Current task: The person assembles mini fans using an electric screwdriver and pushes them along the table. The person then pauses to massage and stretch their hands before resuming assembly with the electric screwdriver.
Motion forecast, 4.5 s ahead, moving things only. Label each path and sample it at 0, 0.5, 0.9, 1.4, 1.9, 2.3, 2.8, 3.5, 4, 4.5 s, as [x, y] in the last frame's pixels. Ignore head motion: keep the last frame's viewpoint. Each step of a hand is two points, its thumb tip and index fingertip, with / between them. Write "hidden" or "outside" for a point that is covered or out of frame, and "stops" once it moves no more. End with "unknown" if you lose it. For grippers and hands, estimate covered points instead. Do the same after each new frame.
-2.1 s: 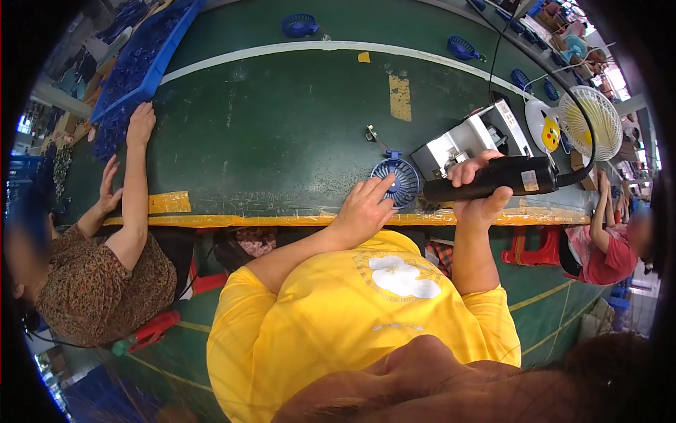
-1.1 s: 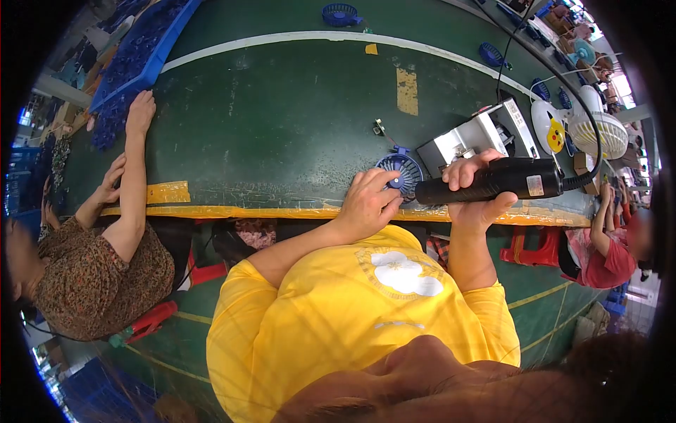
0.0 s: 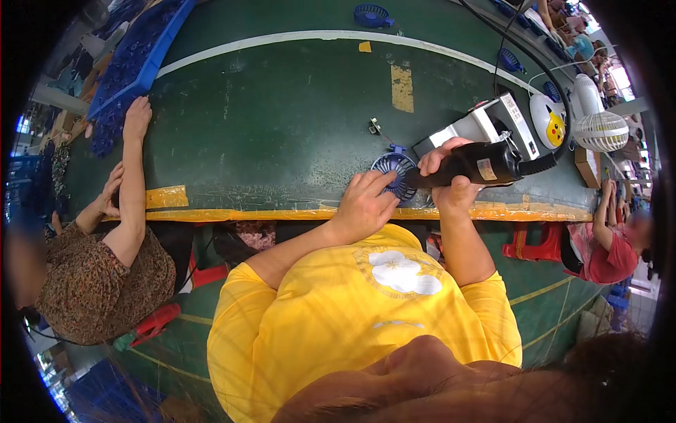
black electric screwdriver: [467, 166] [488, 169] [523, 179] [437, 163] [427, 153] [480, 198] [457, 219] [365, 101] [368, 96] [360, 72]
blue mini fan head: [394, 176] [394, 181] [392, 182] [377, 182] [372, 186] [308, 57] outside stops
left hand: [395, 204]/[391, 198] [392, 205]/[391, 198] [391, 213]/[392, 203] [390, 214]/[390, 204] [386, 213]/[388, 206] [299, 73]/[294, 68] [495, 135]/[501, 117] [332, 79]/[322, 64] [353, 96]/[348, 62] [363, 98]/[359, 63]
right hand: [459, 187]/[446, 142] [497, 186]/[475, 140] [538, 199]/[523, 149] [425, 195]/[414, 139] [421, 179]/[406, 136] [471, 220]/[459, 165] [410, 231]/[422, 190] [356, 107]/[376, 78] [367, 114]/[375, 89] [363, 118]/[363, 89]

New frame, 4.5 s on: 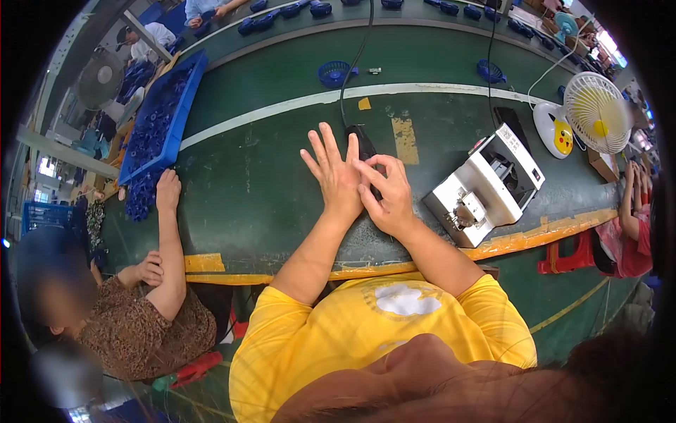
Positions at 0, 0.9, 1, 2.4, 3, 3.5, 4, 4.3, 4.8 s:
left hand: [364, 166]/[353, 134] [356, 159]/[351, 136] [355, 159]/[350, 135] [377, 176]/[379, 153] [375, 175]/[377, 152] [374, 175]/[376, 151] [372, 176]/[377, 152] [373, 175]/[377, 152] [338, 151]/[349, 134]
right hand: [364, 188]/[358, 162] [355, 201]/[343, 192] [354, 200]/[346, 187] [354, 206]/[356, 177] [358, 206]/[355, 179] [357, 206]/[354, 177] [358, 206]/[354, 178] [358, 206]/[354, 177] [339, 226]/[348, 159]

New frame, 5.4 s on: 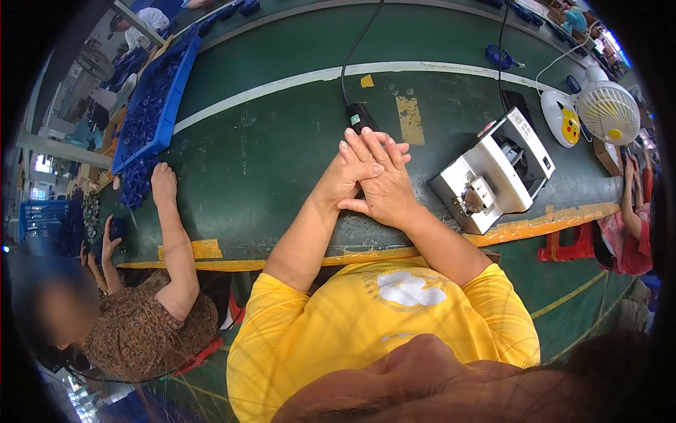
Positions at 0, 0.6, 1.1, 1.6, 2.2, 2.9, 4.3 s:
left hand: [380, 168]/[388, 138] [375, 170]/[381, 142] [378, 165]/[383, 141] [367, 144]/[384, 134] [379, 167]/[384, 130] [378, 154]/[376, 146] [287, 126]/[344, 99]
right hand: [337, 206]/[344, 145] [335, 203]/[347, 146] [336, 202]/[346, 145] [338, 200]/[345, 142] [337, 209]/[346, 144] [447, 129]/[378, 110] [447, 129]/[384, 110]

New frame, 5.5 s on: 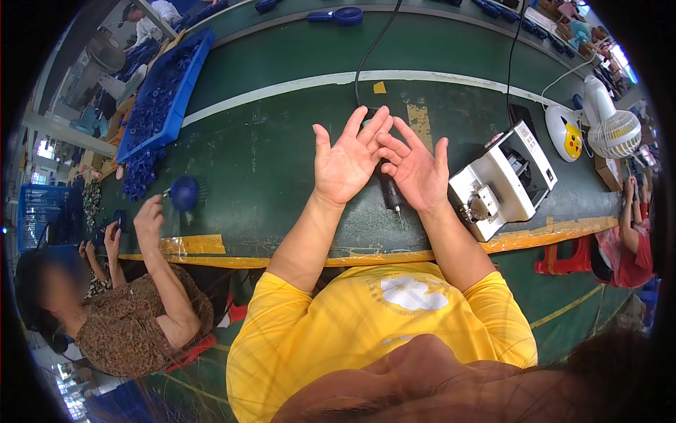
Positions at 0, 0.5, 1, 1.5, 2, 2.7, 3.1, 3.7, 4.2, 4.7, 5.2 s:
left hand: [310, 122]/[367, 104] [335, 125]/[376, 110] [333, 125]/[380, 113] [332, 125]/[381, 113] [346, 128]/[364, 118] [380, 153]/[380, 133] [380, 156]/[390, 144] [366, 146]/[366, 130] [378, 145]/[389, 135] [387, 165]/[396, 146] [387, 168]/[392, 151]
right hand: [452, 137]/[393, 121] [424, 143]/[392, 124] [408, 152]/[394, 133] [408, 152]/[395, 134] [406, 153]/[393, 126] [402, 154]/[395, 126] [394, 163]/[389, 133] [406, 153]/[399, 124] [364, 187]/[372, 139] [353, 202]/[355, 149] [353, 201]/[355, 150]

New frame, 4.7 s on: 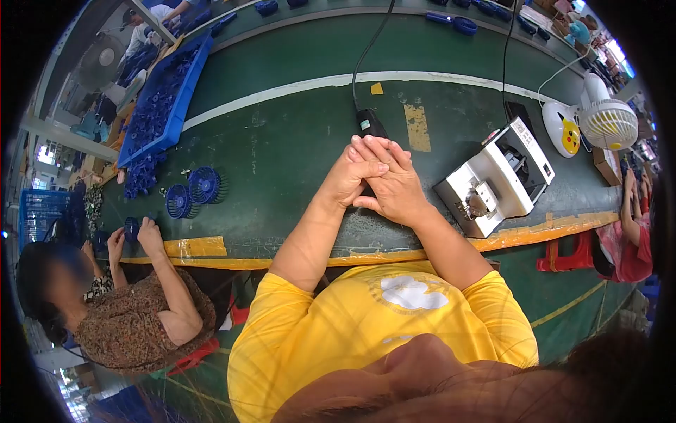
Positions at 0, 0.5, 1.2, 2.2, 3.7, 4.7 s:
black electric screwdriver: [371, 125] [371, 125] [371, 125] [374, 150] [538, 223] [470, 226]
blue mini fan head: [179, 201] [179, 201] [179, 201] [179, 201] [416, 216] [419, 227]
left hand: [385, 164]/[393, 145] [384, 167]/[389, 150] [384, 167]/[389, 151] [358, 133]/[352, 120] [412, 243]/[417, 234] [423, 254]/[419, 245]
right hand: [352, 201]/[353, 149] [352, 200]/[353, 150] [354, 199]/[354, 149] [371, 173]/[391, 133] [542, 237]/[540, 175] [464, 241]/[466, 194]

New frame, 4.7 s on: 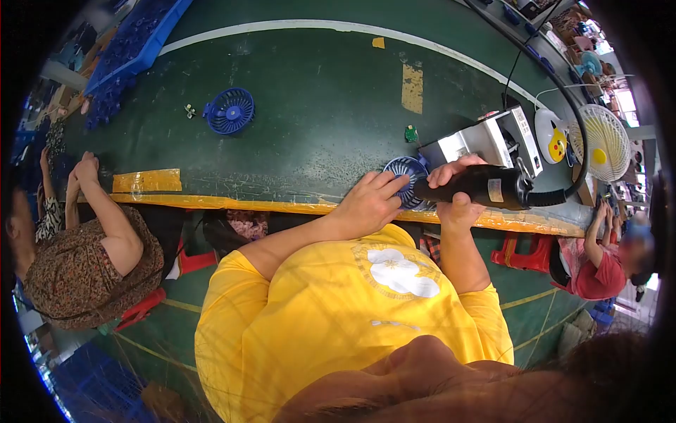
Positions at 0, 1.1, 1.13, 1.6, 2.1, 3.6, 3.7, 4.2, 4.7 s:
black electric screwdriver: [473, 186] [503, 176] [497, 174] [452, 156] [502, 169] [507, 192] [485, 190] [525, 203] [520, 183]
blue mini fan head: [405, 182] [411, 186] [411, 187] [407, 184] [415, 185] [383, 102] [389, 49] [425, 7] [425, 7]
blue mini fan head: [230, 110] [230, 110] [230, 110] [230, 110] [230, 110] [230, 110] [230, 110] [252, 114] [404, 170]
left hand: [397, 214]/[395, 204] [395, 213]/[398, 205] [396, 213]/[398, 205] [394, 212]/[394, 207] [396, 210]/[396, 205] [375, 145]/[385, 121] [372, 128]/[386, 96] [280, 134]/[272, 119] [389, 202]/[395, 194]
right hand: [459, 203]/[463, 157] [507, 194]/[500, 142] [499, 192]/[492, 140] [412, 179]/[422, 141] [510, 176]/[495, 138] [510, 202]/[503, 157] [478, 197]/[478, 158] [529, 224]/[520, 169] [528, 198]/[517, 154]

